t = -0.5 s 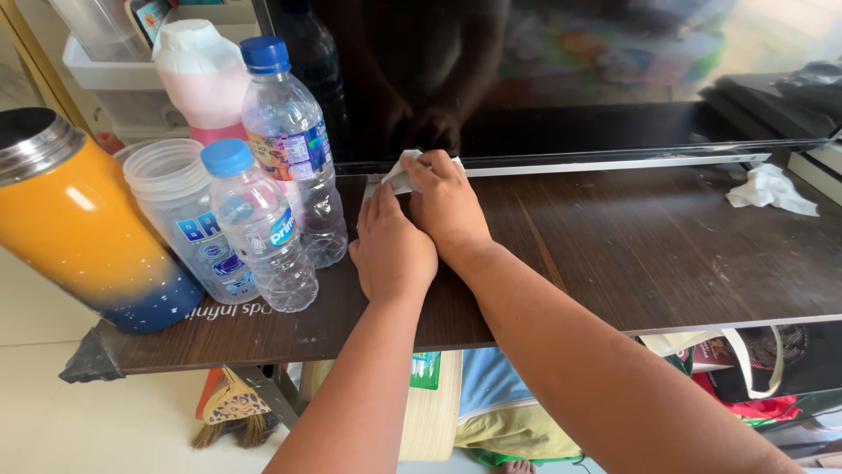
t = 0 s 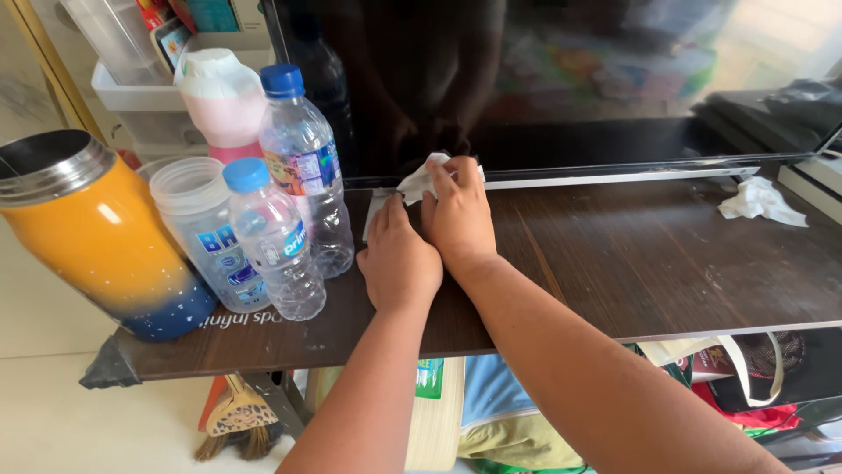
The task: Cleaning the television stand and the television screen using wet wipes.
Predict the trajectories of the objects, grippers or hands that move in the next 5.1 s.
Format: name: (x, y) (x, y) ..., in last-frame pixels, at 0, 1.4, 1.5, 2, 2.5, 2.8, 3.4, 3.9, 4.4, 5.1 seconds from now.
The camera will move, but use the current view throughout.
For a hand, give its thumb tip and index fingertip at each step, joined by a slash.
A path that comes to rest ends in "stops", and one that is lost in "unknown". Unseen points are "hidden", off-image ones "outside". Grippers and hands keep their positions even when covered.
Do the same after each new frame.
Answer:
white wet wipe: (432, 176) (433, 65) (410, 110) outside (419, 43) (370, 42) outside outside (496, 62) outside
left hand: (412, 232)/(393, 195) (418, 234)/(399, 184) (419, 235)/(399, 185) (418, 235)/(395, 186) (418, 232)/(399, 180) (425, 229)/(405, 171) (456, 167)/(412, 98) (462, 144)/(422, 69) (443, 79)/(395, 20) outside
right hand: (430, 196)/(431, 161) (407, 163)/(419, 77) (407, 198)/(401, 124) (443, 78)/outside (405, 142)/(408, 56) (367, 141)/(357, 56) (287, 11)/outside outside (472, 133)/(483, 65) outside

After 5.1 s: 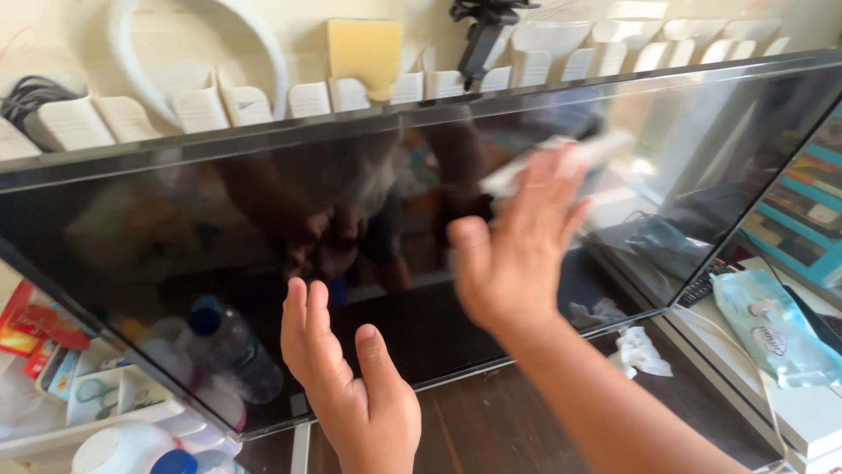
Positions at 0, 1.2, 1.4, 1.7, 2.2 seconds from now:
white wet wipe: (553, 162) (800, 167) (748, 212) (696, 223) (406, 257)
left hand: (364, 326)/(316, 285) (639, 257)/(609, 209) (613, 260)/(584, 212) (523, 281)/(494, 227) (397, 313)/(360, 253)
right hand: (458, 221)/(545, 155) (708, 198)/(785, 159) (672, 230)/(738, 202) (625, 229)/(690, 214) (371, 312)/(401, 253)

